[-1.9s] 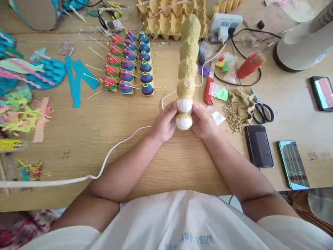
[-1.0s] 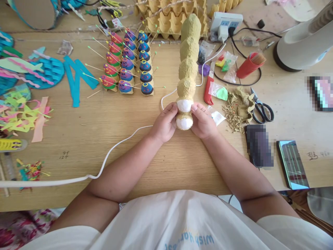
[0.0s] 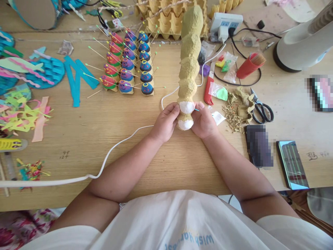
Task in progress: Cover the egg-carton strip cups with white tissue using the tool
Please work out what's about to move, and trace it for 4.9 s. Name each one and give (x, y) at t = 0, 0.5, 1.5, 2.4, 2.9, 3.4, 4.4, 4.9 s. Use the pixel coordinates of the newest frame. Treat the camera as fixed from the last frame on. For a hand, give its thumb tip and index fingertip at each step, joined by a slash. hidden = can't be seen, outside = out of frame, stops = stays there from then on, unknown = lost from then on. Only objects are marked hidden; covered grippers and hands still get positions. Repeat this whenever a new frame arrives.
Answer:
yellow egg-carton strip: (189, 73) (198, 72) (182, 91) (182, 88) (182, 90) (184, 86) (186, 76) (185, 76)
thin blue sculpting tool: (197, 109) (199, 111) (205, 114) (204, 115) (205, 115) (208, 115) (199, 119) (198, 119)
left hand: (180, 100)/(180, 110) (186, 106)/(184, 117) (175, 94)/(181, 103) (181, 101)/(180, 107) (183, 100)/(182, 105) (182, 104)/(182, 107) (175, 95)/(180, 107) (171, 93)/(181, 105)
right hand: (196, 97)/(188, 109) (192, 99)/(187, 107) (187, 103)/(188, 110) (187, 107)/(188, 110) (189, 105)/(188, 109) (192, 104)/(192, 111) (179, 113)/(187, 118) (177, 114)/(187, 118)

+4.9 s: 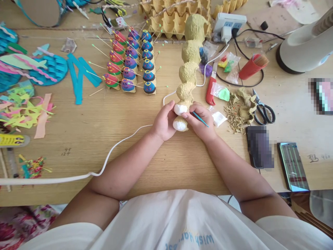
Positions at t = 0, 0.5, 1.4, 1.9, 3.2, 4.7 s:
yellow egg-carton strip: (188, 76) (186, 75) (179, 75) (184, 79) (186, 92) (182, 71)
thin blue sculpting tool: (200, 119) (199, 121) (201, 119) (201, 115) (212, 115) (207, 116)
left hand: (174, 93)/(183, 105) (176, 99)/(180, 107) (182, 103)/(180, 111) (175, 94)/(185, 105) (188, 106)/(185, 112) (180, 103)/(183, 108)
right hand: (179, 114)/(188, 118) (178, 117)/(187, 119) (185, 112)/(188, 120) (184, 110)/(189, 113) (197, 103)/(196, 110) (191, 105)/(188, 112)

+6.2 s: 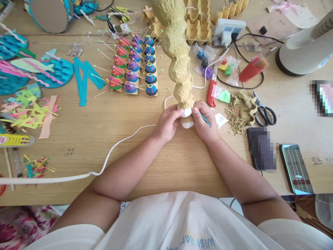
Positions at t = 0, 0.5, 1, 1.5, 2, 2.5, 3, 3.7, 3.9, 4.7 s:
yellow egg-carton strip: (180, 71) (178, 71) (188, 68) (190, 83) (186, 96) (186, 97) (186, 97) (187, 95) stops
thin blue sculpting tool: (206, 120) (204, 121) (209, 118) (207, 117) (199, 117) (215, 110) (217, 109) (219, 108) (216, 109) (201, 116)
small plastic bag of white clay: (221, 121) (221, 121) (221, 121) (221, 121) (221, 121) (218, 118) (217, 117) (214, 97) (210, 99) (191, 107)
left hand: (185, 107)/(186, 108) (187, 107)/(186, 109) (179, 100)/(186, 106) (186, 111)/(182, 97) (179, 116)/(181, 106) (181, 112)/(179, 102) (179, 113)/(180, 103) (191, 125)/(195, 103) (186, 126)/(194, 104) (182, 107)/(182, 107)
right hand: (193, 107)/(189, 116) (191, 109)/(189, 117) (198, 103)/(192, 111) (197, 100)/(196, 113) (193, 109)/(195, 116) (202, 98)/(205, 100) (216, 122)/(220, 117) (204, 101)/(217, 100) (202, 102)/(213, 101) (188, 115)/(194, 111)

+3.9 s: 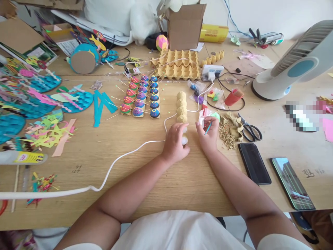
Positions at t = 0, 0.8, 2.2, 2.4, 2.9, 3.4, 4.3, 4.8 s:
thin blue sculpting tool: (208, 128) (196, 134) (196, 141) (194, 141) (197, 140) (198, 139) (195, 143) (195, 144)
small plastic bag of white clay: (202, 120) (187, 127) (189, 124) (191, 123) (192, 124) (192, 123) (187, 126) (185, 126)
left hand: (183, 143)/(189, 124) (179, 126)/(180, 126) (188, 133)/(185, 130) (186, 131)/(185, 129) (184, 130)/(185, 130) (188, 132)/(187, 130) (183, 132)/(184, 135) (183, 133)/(183, 136)
right hand: (196, 122)/(205, 121) (185, 133)/(190, 129) (186, 133)/(187, 136) (184, 133)/(186, 136) (187, 131)/(189, 135) (191, 130)/(190, 136) (188, 133)/(189, 140) (185, 135)/(187, 140)

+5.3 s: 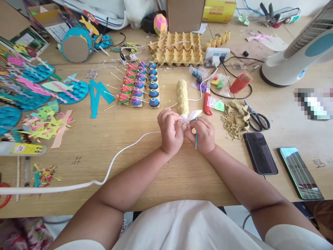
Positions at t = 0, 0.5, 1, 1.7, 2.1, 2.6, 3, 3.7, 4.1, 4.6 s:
thin blue sculpting tool: (196, 135) (198, 134) (204, 124) (207, 120) (207, 123) (211, 123) (212, 123) (212, 121) (210, 120) (207, 123)
small plastic bag of white clay: (191, 117) (194, 114) (193, 115) (193, 115) (194, 113) (199, 114) (200, 115) (197, 114) (197, 114) (193, 116)
left hand: (180, 120)/(181, 123) (184, 119)/(185, 118) (182, 118)/(177, 112) (185, 120)/(184, 119) (187, 120)/(184, 118) (181, 120)/(186, 117) (187, 122)/(187, 122) (185, 120)/(187, 116) (186, 120)/(189, 116) (186, 121)/(184, 114)
right hand: (188, 124)/(190, 132) (186, 125)/(189, 126) (190, 119)/(196, 106) (193, 115)/(197, 111) (191, 123)/(192, 107) (194, 116)/(193, 113) (197, 117)/(194, 111) (198, 113)/(198, 113) (199, 112)/(195, 111) (194, 114)/(190, 114)

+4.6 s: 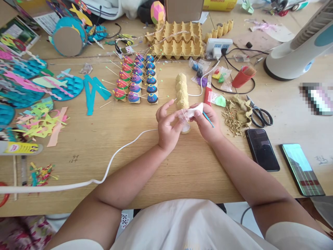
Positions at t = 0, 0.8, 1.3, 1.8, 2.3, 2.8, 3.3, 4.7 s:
thin blue sculpting tool: (208, 119) (205, 128) (205, 131) (208, 126) (213, 125) (217, 120) (211, 118) (211, 118)
small plastic bag of white clay: (194, 112) (196, 116) (193, 121) (196, 117) (195, 117) (200, 113) (195, 111) (197, 115)
left hand: (185, 117)/(184, 110) (190, 120)/(188, 115) (193, 123)/(189, 120) (190, 120)/(188, 119) (189, 120)/(187, 118) (178, 111)/(177, 109) (192, 123)/(177, 99) (189, 121)/(182, 105)
right hand: (195, 110)/(190, 110) (189, 116)/(196, 118) (196, 122)/(194, 124) (195, 113)/(195, 122) (199, 108)/(198, 119) (201, 103)/(204, 111) (196, 110)/(198, 111) (197, 108)/(197, 113)

